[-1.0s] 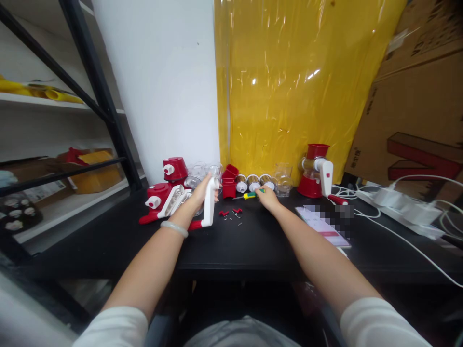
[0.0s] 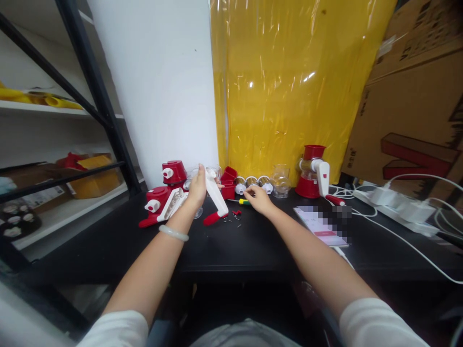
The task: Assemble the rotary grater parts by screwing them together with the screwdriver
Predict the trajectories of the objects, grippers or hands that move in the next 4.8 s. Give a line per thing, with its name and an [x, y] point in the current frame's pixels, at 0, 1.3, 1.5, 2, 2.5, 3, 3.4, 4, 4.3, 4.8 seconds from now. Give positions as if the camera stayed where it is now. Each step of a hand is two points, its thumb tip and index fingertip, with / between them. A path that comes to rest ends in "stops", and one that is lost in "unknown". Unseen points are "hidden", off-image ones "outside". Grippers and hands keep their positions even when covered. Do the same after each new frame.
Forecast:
white crank handle with red grip: [216, 196] [233, 192] [232, 191] [238, 189] stops
left hand: [203, 162]/[215, 174] [242, 195]/[238, 185] [241, 194]/[238, 184] [247, 200]/[241, 185] [246, 198]/[240, 187] [248, 199]/[240, 187] [247, 198]/[240, 185] [248, 201]/[243, 186] [247, 201]/[245, 186] [242, 197]/[241, 186]
right hand: [244, 193]/[245, 195] [239, 187]/[242, 195] [240, 187]/[242, 195] [243, 185]/[246, 193] [245, 183]/[247, 191] [245, 184]/[248, 189] [245, 183]/[248, 189] [247, 182]/[250, 189] [248, 180]/[249, 189] [243, 185]/[248, 194]

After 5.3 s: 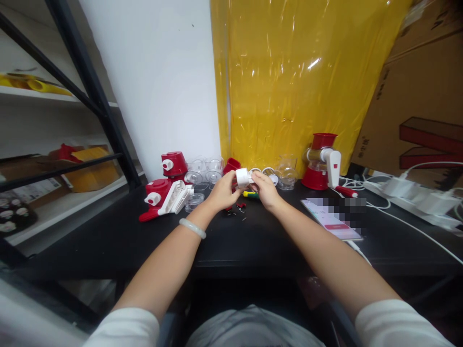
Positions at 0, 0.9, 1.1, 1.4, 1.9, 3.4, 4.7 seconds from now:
white crank handle with red grip: [242, 179] [234, 177] [235, 181] [234, 182] [235, 184] [233, 183] [237, 186]
left hand: [246, 188]/[244, 175] [241, 177]/[238, 178] [242, 177]/[239, 178] [241, 176]/[241, 176] [234, 170]/[244, 182] [228, 165]/[241, 183] [236, 169]/[243, 186]
right hand: [251, 172]/[254, 184] [260, 167]/[262, 177] [257, 168]/[259, 180] [255, 170]/[257, 180] [252, 173]/[254, 182] [250, 172]/[254, 176] [250, 176]/[251, 177]

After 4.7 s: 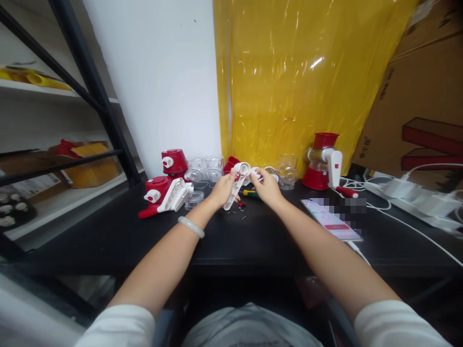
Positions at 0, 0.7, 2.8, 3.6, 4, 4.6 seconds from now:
white crank handle with red grip: [237, 185] [237, 180] [245, 177] [248, 174] [244, 172] [243, 172]
white crank cover plate: [251, 175] [247, 167] [243, 159] [248, 162] stops
left hand: [236, 167]/[243, 184] [237, 173]/[242, 180] [250, 192]/[248, 165] [246, 187]/[252, 170] [240, 184]/[247, 178] [240, 184]/[246, 177]
right hand: [250, 175]/[251, 176] [240, 184]/[240, 185] unknown

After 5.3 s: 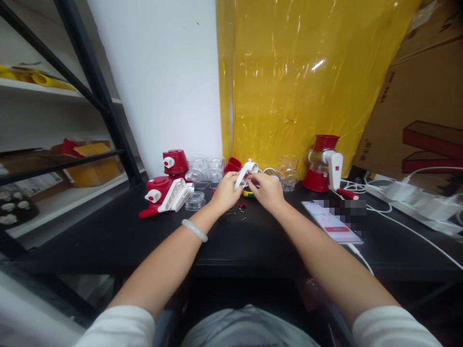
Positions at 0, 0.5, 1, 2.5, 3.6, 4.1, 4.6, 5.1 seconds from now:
white crank handle with red grip: [243, 174] [243, 178] [241, 181] [242, 181] [241, 181] [241, 182] [243, 184] [245, 185]
left hand: [240, 186]/[247, 179] [241, 188]/[247, 188] [241, 192]/[246, 192] [242, 192]/[246, 193] [236, 189]/[241, 188] [237, 191]/[241, 188] [240, 193]/[245, 190] [241, 194]/[246, 191]
right hand: [249, 181]/[247, 181] [246, 184]/[243, 182] [245, 186]/[245, 186] [245, 188]/[243, 185] [248, 209]/[244, 209] [245, 192]/[245, 195] [248, 188]/[247, 177] [247, 190]/[250, 180]

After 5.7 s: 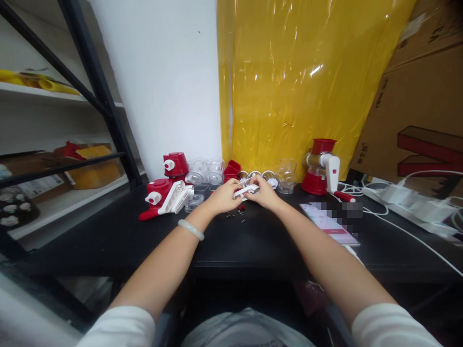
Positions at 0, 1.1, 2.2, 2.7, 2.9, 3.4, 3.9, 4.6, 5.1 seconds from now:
white crank handle with red grip: [245, 190] [248, 203] [247, 204] [248, 189] [247, 190] [244, 181] [240, 174] stops
white crank cover plate: hidden hidden hidden [250, 176] [250, 179] [262, 177] [250, 182] [247, 183] [244, 180]
left hand: [241, 199]/[247, 193] [243, 207]/[251, 200] [243, 206]/[251, 194] [241, 194]/[248, 185] [241, 195]/[249, 189] [240, 188]/[241, 183] [250, 200]/[240, 176] [242, 195]/[241, 179] [242, 191]/[241, 180]
right hand: [245, 195]/[250, 187] [245, 206]/[243, 202] [245, 206]/[245, 204] [258, 170]/[257, 169] [256, 174]/[254, 172] [265, 168]/[265, 166] [255, 175]/[253, 171] [251, 175]/[255, 176] [250, 179]/[251, 175]

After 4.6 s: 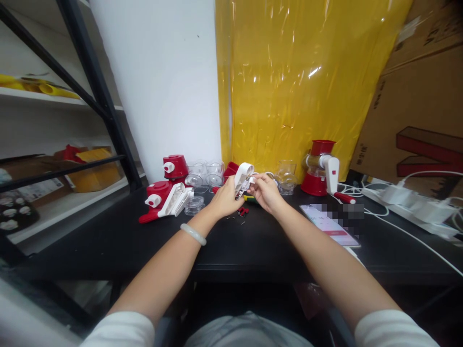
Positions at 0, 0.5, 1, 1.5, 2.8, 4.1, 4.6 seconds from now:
white crank handle with red grip: [241, 177] [240, 177] [241, 178] [243, 180] [242, 179] [243, 181] [224, 187]
left hand: [242, 196]/[241, 181] [242, 192]/[240, 182] [247, 192]/[241, 183] [247, 192]/[243, 185] [248, 190]/[242, 189] [248, 193]/[245, 191] [224, 197]/[222, 195]

